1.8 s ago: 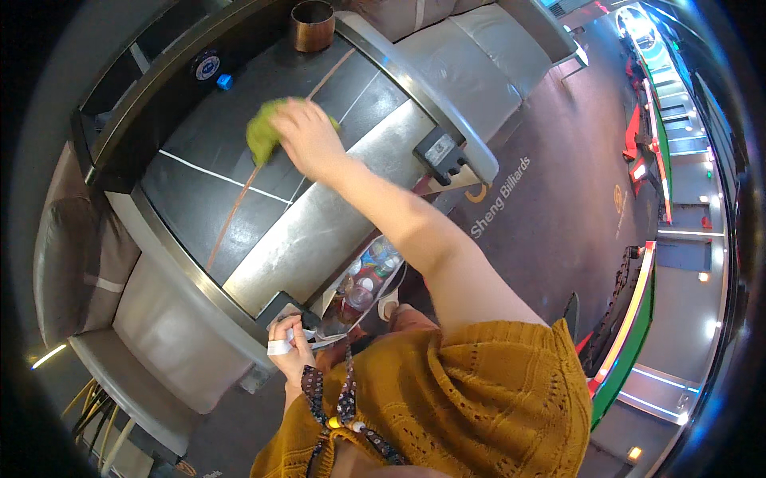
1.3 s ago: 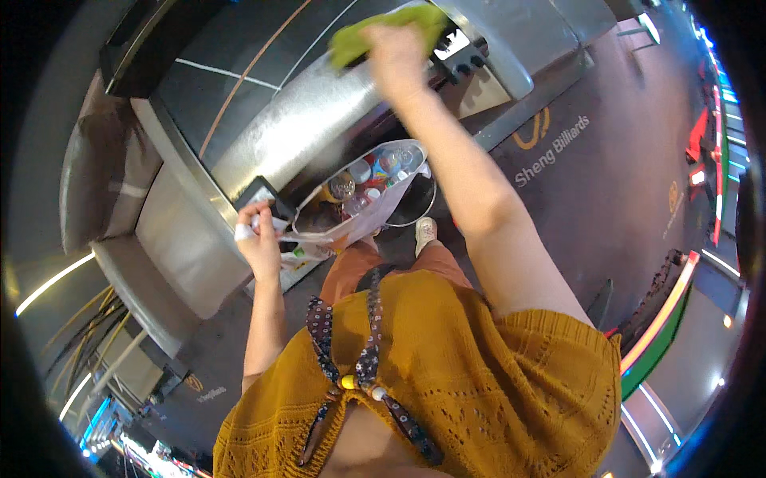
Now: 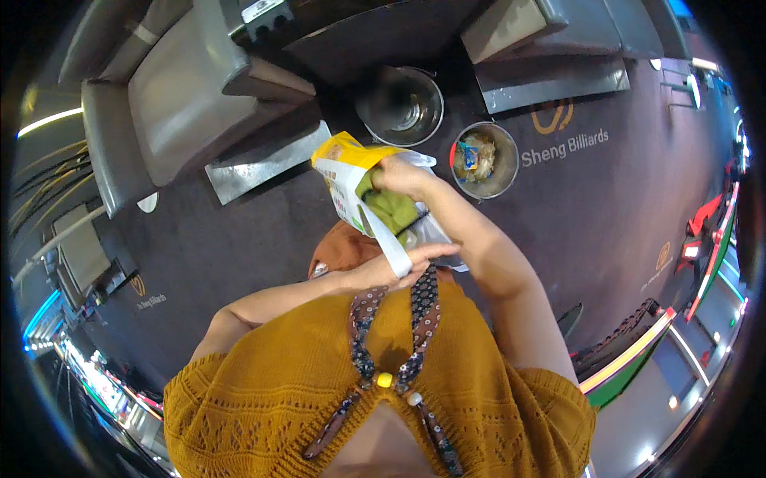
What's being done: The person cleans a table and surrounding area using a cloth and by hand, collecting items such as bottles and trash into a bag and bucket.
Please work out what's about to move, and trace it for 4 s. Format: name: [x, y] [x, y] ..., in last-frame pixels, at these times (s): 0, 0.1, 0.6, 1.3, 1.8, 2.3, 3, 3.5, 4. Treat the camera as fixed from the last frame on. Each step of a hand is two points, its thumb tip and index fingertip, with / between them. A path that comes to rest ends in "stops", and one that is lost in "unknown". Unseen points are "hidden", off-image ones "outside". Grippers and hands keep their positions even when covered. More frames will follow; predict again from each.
green cleaning cloth: [388, 203] [384, 189] [351, 181] [342, 199] [351, 194] [380, 186] [367, 170] [357, 169] hidden
yellow and white tote bag: [353, 179] [357, 177] [349, 184] [341, 203] [345, 195] [361, 185] [366, 180] [357, 174] [455, 151]
white tote bag of bottles: [425, 221] [428, 193] [416, 206] [393, 191] [398, 192] [424, 197] [411, 206] [401, 212] [484, 163]
steel bucket with trash: [483, 160] [483, 160] [483, 160] [483, 160] [483, 160] [483, 160] [483, 160] [486, 162] [514, 213]
small black cloth: hidden hidden hidden [390, 122] [403, 123] [388, 146] [361, 191] hidden hidden
left hand: [422, 276]/[454, 248] [425, 286]/[461, 266] [346, 227]/[350, 230] [375, 258]/[374, 257] [372, 253]/[369, 249] [385, 266]/[384, 254] [342, 253]/[341, 242] [310, 245]/[308, 234] [426, 195]/[427, 198]
right hand: [371, 180]/[361, 170] [373, 150]/[368, 147] [405, 133]/[401, 126] [393, 120]/[396, 113] [410, 123]/[411, 119] [341, 211]/[333, 205] [421, 154]/[442, 146] [447, 158]/[450, 158] [505, 219]/[504, 218]

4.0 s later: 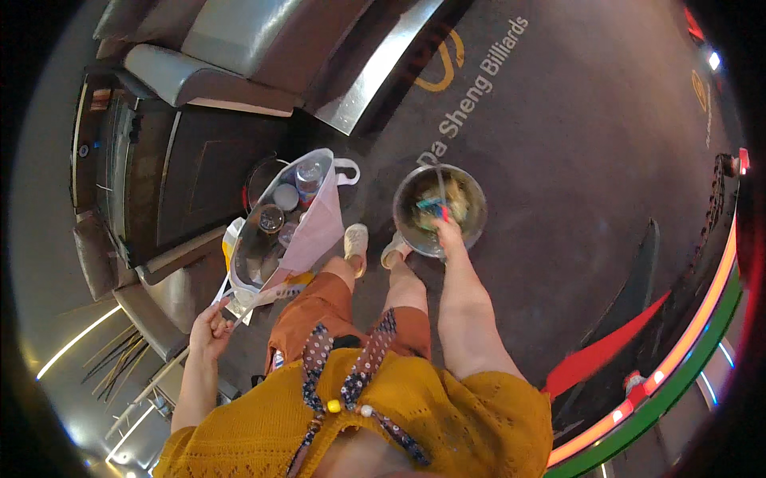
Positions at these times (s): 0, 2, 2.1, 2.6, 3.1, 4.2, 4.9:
green cleaning cloth: hidden [325, 185] [344, 192] [372, 127] [383, 28] [324, 202] [352, 180]
yellow and white tote bag: [235, 253] [322, 197] [308, 184] [309, 180] [335, 228] [308, 185] [349, 179]
white tote bag of bottles: [291, 227] [374, 150] [374, 153] [362, 175] [389, 201] [363, 174] [398, 212]
steel bucket with trash: [439, 210] hidden hidden hidden hidden [505, 232] [505, 232]
small black cloth: hidden hidden [314, 196] [316, 183] [340, 231] hidden hidden
left hand: [215, 305]/[221, 304] [349, 231]/[360, 215] [328, 227]/[342, 217] [338, 223]/[341, 210] [374, 289]/[368, 275] [328, 248]/[319, 225] [297, 224]/[306, 212]
right hand: [434, 224]/[437, 222] [357, 180]/[360, 179] [353, 181]/[352, 175] [372, 88]/[364, 100] [379, 38]/[382, 32] [354, 198]/[341, 195] [425, 201]/[426, 192]

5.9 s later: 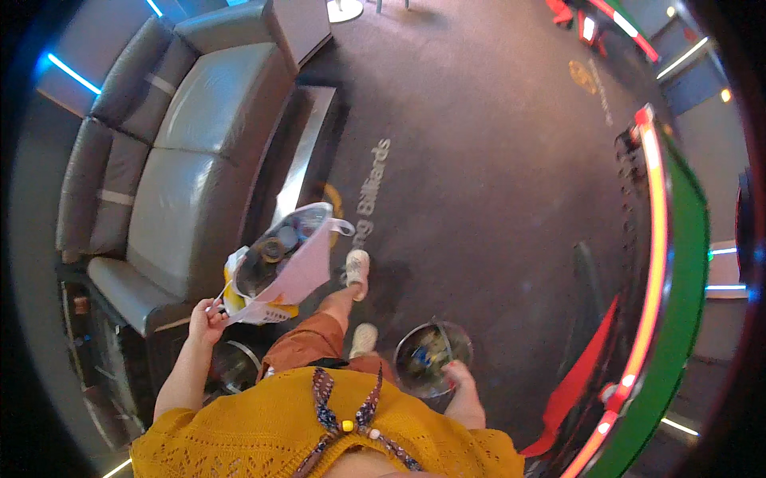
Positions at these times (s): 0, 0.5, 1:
yellow and white tote bag: [261, 306] [285, 235] [331, 114]
white tote bag of bottles: [287, 253] [299, 182] [338, 75]
steel bucket with trash: [432, 358] [488, 285] [520, 166]
left hand: [211, 298]/[218, 299] [253, 190]/[254, 194] [286, 88]/[290, 90]
right hand: [441, 367]/[444, 369] [502, 305]/[506, 309] [533, 183]/[536, 186]

